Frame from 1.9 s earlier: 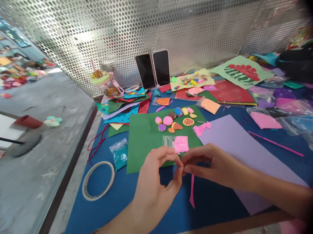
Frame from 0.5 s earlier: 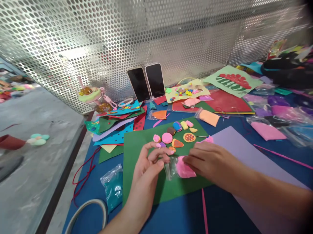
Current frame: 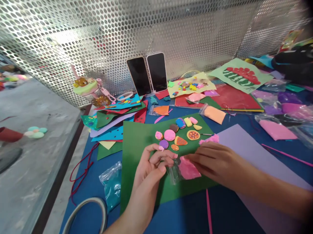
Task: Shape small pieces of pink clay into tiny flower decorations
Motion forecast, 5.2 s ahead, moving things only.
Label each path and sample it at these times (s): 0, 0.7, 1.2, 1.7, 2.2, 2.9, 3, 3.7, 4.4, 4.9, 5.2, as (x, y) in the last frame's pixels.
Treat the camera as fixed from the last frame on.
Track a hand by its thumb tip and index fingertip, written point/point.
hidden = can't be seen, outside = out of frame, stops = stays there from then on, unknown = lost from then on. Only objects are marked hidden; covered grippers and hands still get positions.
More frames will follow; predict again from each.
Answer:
small piece of pink clay: (187, 172) (184, 156) (186, 158) (184, 154) (184, 155) (182, 152) (181, 152) (186, 154) (187, 153) (202, 154) (209, 151)
clear bag of pink clay: (184, 169) (188, 169) (188, 169) (188, 169) (188, 169) (188, 169) (188, 169) (188, 169) (188, 169) (188, 169) (192, 167)
left hand: (168, 165)/(162, 149) (173, 168)/(173, 154) (180, 173)/(179, 158) (181, 175)/(184, 155) (180, 176)/(184, 157) (177, 173)/(179, 154) (177, 172)/(181, 153) (181, 175)/(187, 160) (177, 177)/(187, 157) (177, 171)/(181, 164) (185, 162)/(188, 162)
right hand: (194, 161)/(187, 161) (189, 159)/(185, 157) (191, 159)/(189, 162) (190, 159)/(189, 160) (189, 157)/(187, 158) (194, 161)/(181, 155) (194, 162)/(182, 157) (189, 158)/(187, 158) (191, 156)/(188, 156) (202, 154)/(201, 157) (209, 152)/(208, 153)

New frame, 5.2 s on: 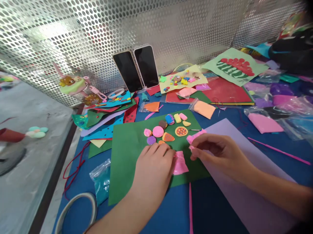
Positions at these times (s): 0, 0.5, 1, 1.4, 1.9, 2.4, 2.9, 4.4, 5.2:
small piece of pink clay: (191, 148) (191, 149) (191, 163) (190, 161) (188, 158) (187, 157) (189, 154) (190, 147) (190, 160)
left hand: (171, 159)/(174, 159) (177, 153)/(177, 158) (178, 158)/(180, 165) (179, 157)/(181, 164) (176, 158)/(183, 156) (183, 164)/(187, 161) (183, 164)/(188, 163) (187, 184)/(197, 155) (187, 163)/(189, 159)
right hand: (190, 149)/(190, 151) (190, 154)/(190, 153) (191, 166)/(192, 167) (189, 165)/(190, 165) (189, 161)/(188, 160) (188, 160)/(190, 159) (190, 155)/(193, 154) (192, 152)/(190, 150) (190, 164)/(191, 164)

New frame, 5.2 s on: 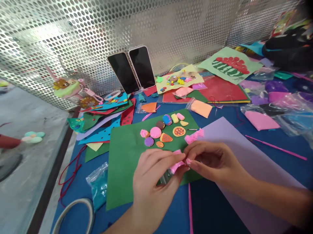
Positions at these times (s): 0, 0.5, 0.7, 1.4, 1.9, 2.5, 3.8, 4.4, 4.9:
small piece of pink clay: (187, 161) (190, 161) (190, 162) (187, 176) (184, 184) (183, 187) (182, 185) (185, 176) (181, 163)
left hand: (184, 165)/(186, 160) (175, 178)/(180, 182) (163, 209)/(171, 197) (170, 229)/(170, 209) (168, 231)/(172, 214) (156, 226)/(165, 202) (173, 221)/(178, 190) (167, 204)/(174, 191) (162, 169)/(166, 167)
right hand: (187, 166)/(189, 165) (188, 167)/(192, 167) (189, 167)/(194, 167) (190, 186)/(191, 183) (186, 189)/(189, 189) (185, 194)/(186, 193) (185, 184)/(182, 185) (186, 177)/(186, 181) (185, 168)/(181, 169)

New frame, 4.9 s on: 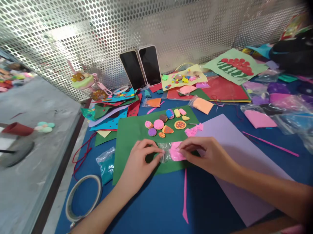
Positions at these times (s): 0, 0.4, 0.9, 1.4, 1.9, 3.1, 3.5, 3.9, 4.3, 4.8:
small piece of pink clay: (179, 150) (177, 153) (178, 154) (178, 156) (178, 160) (177, 159) (179, 159) (180, 161) (178, 160) (176, 166)
clear bag of pink clay: (173, 151) (174, 153) (174, 154) (174, 155) (172, 158) (174, 159) (172, 157) stops
left hand: (162, 155)/(166, 154) (167, 152)/(172, 149) (158, 147)/(170, 149) (157, 151)/(173, 149) (154, 152)/(170, 161) (164, 156)/(168, 159) (154, 154)/(158, 155) (152, 182)/(162, 168) (174, 200)/(175, 167) (176, 212)/(176, 171)
right hand: (182, 153)/(179, 154) (184, 155)/(177, 156) (183, 156)/(177, 157) (183, 157)/(178, 158) (183, 161)/(177, 162) (185, 161)/(179, 164) (183, 161)/(180, 163) (181, 162)/(179, 163) (180, 163)/(178, 164) (180, 166)/(177, 169)

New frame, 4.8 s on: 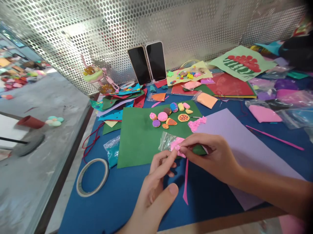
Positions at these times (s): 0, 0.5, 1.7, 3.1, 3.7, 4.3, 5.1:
small piece of pink clay: (177, 148) (178, 144) (170, 146) (173, 149) (174, 149) (174, 152) (173, 153)
clear bag of pink clay: (173, 144) (173, 144) (173, 147) (174, 152) (176, 153) (175, 159) (177, 160)
left hand: (176, 184)/(177, 153) (178, 182)/(176, 148) (145, 147)/(151, 144) (169, 149)/(168, 149) (168, 151)/(171, 149) (169, 154)/(172, 153) (172, 156)/(174, 156)
right hand: (181, 150)/(178, 152) (184, 147)/(177, 148) (174, 148)/(171, 149) (176, 152)/(175, 152) (177, 151)/(176, 152) (175, 154)/(175, 156) (174, 154)/(175, 156)

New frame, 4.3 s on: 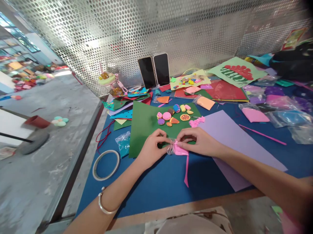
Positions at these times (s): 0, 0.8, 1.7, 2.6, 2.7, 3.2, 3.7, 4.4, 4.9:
left hand: (173, 146)/(175, 145) (175, 148)/(177, 148) (166, 138)/(166, 138) (168, 145)/(176, 143) (168, 145)/(175, 143) (165, 143)/(172, 140) (168, 149)/(172, 146) (174, 145)/(174, 144) (173, 145)/(175, 143)
right hand: (178, 144)/(178, 146) (177, 144)/(178, 146) (177, 139)/(178, 139) (175, 143)/(176, 141) (175, 143)/(175, 142) (176, 141)/(177, 141) stops

